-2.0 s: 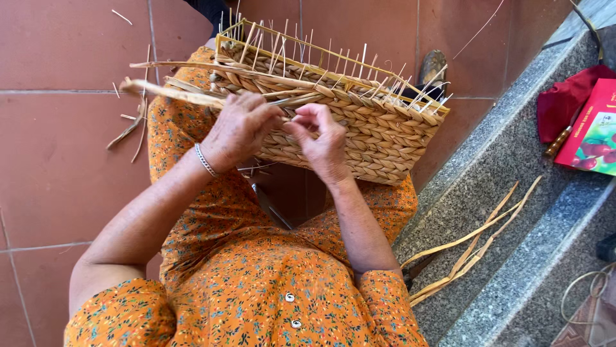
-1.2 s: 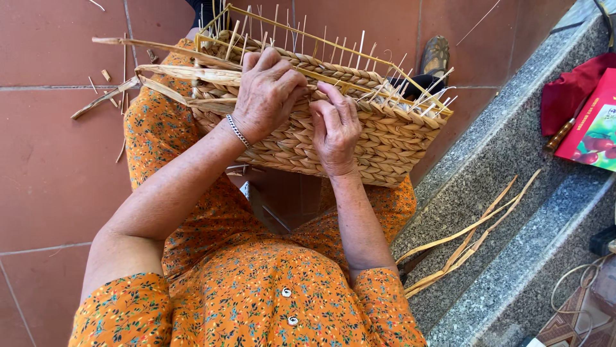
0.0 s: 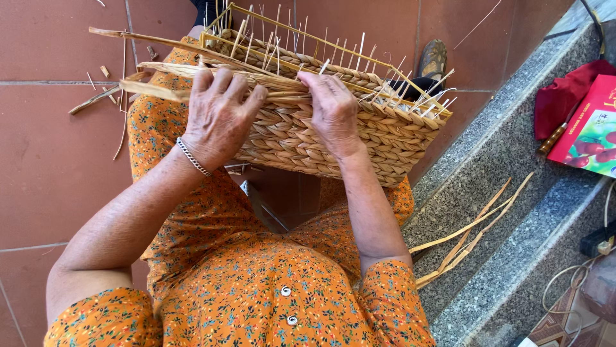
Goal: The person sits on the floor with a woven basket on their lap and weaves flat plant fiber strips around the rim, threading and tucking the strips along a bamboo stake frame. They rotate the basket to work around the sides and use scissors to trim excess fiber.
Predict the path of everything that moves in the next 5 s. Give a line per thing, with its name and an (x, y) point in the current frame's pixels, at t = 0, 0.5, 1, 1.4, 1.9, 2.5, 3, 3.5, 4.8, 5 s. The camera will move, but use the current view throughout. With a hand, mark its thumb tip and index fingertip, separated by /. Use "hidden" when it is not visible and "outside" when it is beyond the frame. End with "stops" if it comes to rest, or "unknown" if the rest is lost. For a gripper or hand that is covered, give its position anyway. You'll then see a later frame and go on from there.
left hand: (250, 105)/(257, 91) (275, 95)/(289, 77) (288, 97)/(284, 99) (266, 95)/(268, 63) (250, 101)/(258, 91) (254, 127)/(255, 115) (259, 104)/(272, 85) (284, 67)/(272, 81) (226, 74)/(219, 65) (242, 90)/(231, 74)
right hand: (307, 84)/(300, 75) (309, 89)/(311, 79) (308, 81)/(310, 77) (302, 91)/(300, 83) (298, 70)/(305, 63) (289, 69)/(285, 65) (294, 78)/(294, 72) (298, 77)/(296, 72) (288, 63)/(294, 67) (283, 60)/(290, 63)

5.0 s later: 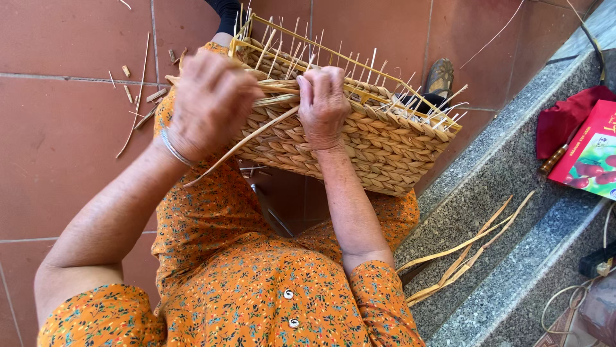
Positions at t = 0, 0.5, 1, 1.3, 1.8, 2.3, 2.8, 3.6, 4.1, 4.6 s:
left hand: (259, 96)/(249, 79) (244, 114)/(247, 94) (238, 57)/(227, 42) (273, 117)/(286, 98) (296, 66)/(292, 62) (276, 102)/(283, 88) (241, 86)/(233, 82) (242, 121)/(250, 107) (229, 103)/(232, 84) (258, 96)/(271, 78)
right hand: (298, 70)/(304, 73) (289, 79)/(290, 74) (290, 93)/(287, 80) (299, 84)/(300, 75) (302, 85)/(303, 74) (289, 79)/(289, 78) (289, 72)/(295, 79) (287, 64)/(287, 59) (285, 103)/(277, 73) (291, 76)/(293, 71)

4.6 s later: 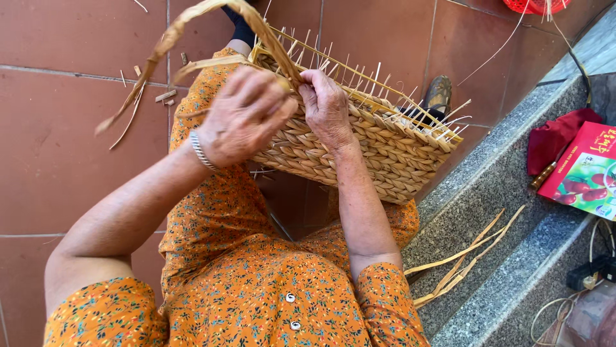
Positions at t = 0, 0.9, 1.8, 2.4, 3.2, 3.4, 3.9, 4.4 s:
left hand: (270, 102)/(285, 85) (285, 104)/(282, 103) (205, 57)/(200, 44) (242, 92)/(242, 86) (281, 64)/(277, 62) (267, 92)/(262, 87) (260, 82)/(267, 56) (248, 72)/(238, 64)
right hand: (300, 84)/(301, 80) (292, 77)/(292, 79) (288, 67)/(297, 67) (285, 97)/(280, 73) (295, 78)/(296, 71) (287, 74)/(288, 65) (282, 82)/(280, 77) (269, 60)/(279, 53)

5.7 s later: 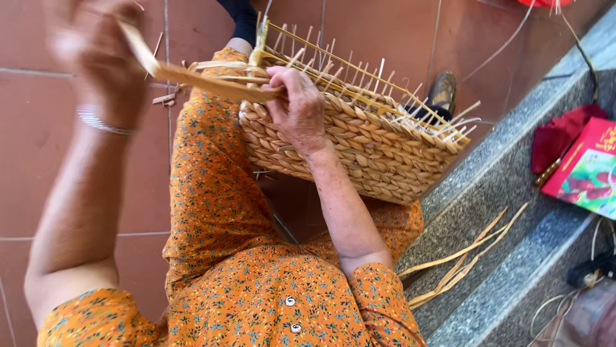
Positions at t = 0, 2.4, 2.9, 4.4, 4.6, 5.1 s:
rectangular woven basket: (348, 125) (349, 125) (348, 125) (348, 125) (343, 111) (340, 95)
right hand: (264, 83)/(272, 79) (340, 86)/(342, 77) (279, 66)/(273, 45) (264, 48)/(276, 42) (315, 24)/(331, 22) (458, 120)/(487, 123)

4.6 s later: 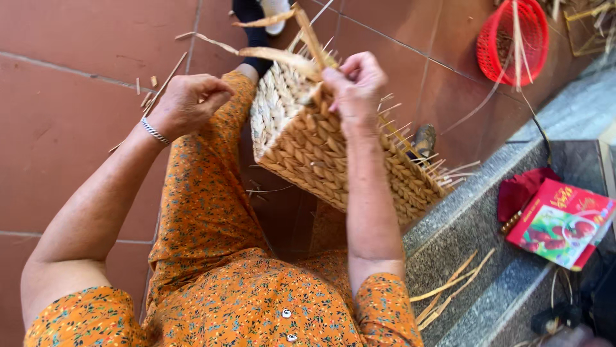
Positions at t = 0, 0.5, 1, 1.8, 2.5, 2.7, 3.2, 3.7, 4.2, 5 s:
rectangular woven basket: (342, 143) (341, 128) (332, 172) (330, 167) (343, 179) (345, 177) (363, 189) (368, 211) (380, 217) (375, 209)
flat plant fiber strip: (445, 287) (445, 287) (445, 287) (445, 287) (445, 287) (445, 287) (445, 287) (445, 287) (404, 284) (372, 341)
left hand: (229, 93)/(232, 86) (258, 123)/(250, 82) (219, 183)/(220, 160) (378, 198)/(401, 169) (381, 211)/(412, 192) (389, 177)/(391, 178) (300, 211)/(330, 197) (291, 199)/(330, 194) (295, 202)/(342, 210) (319, 231)/(336, 232)
right hand: (326, 67)/(341, 67) (442, 163)/(466, 168) (409, 213)/(414, 207) (407, 212)/(417, 208) (406, 214)/(410, 209) (408, 210)/(412, 209) (395, 191)/(402, 193) (371, 259)/(373, 259) (357, 292)/(360, 292) outside

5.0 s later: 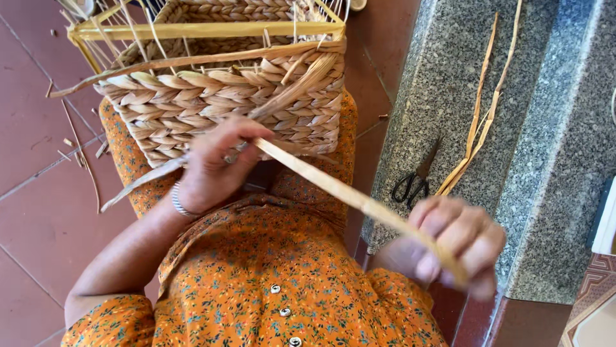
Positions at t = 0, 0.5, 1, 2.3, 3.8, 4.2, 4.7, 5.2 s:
flat plant fiber strip: (356, 200) (146, 151) hidden (181, 43) (163, 5) (190, 41) (166, 58) (67, 73)
left hand: (251, 144)/(261, 133) (89, 100)/(105, 89) unknown
right hand: (464, 286)/(447, 273) (318, 178)/(319, 165) (336, 58)/(338, 37) (318, 34)/(325, 14) (304, 41)/(304, 34) (299, 47)/(304, 46) (302, 39)/(310, 26) (308, 52)/(292, 40)

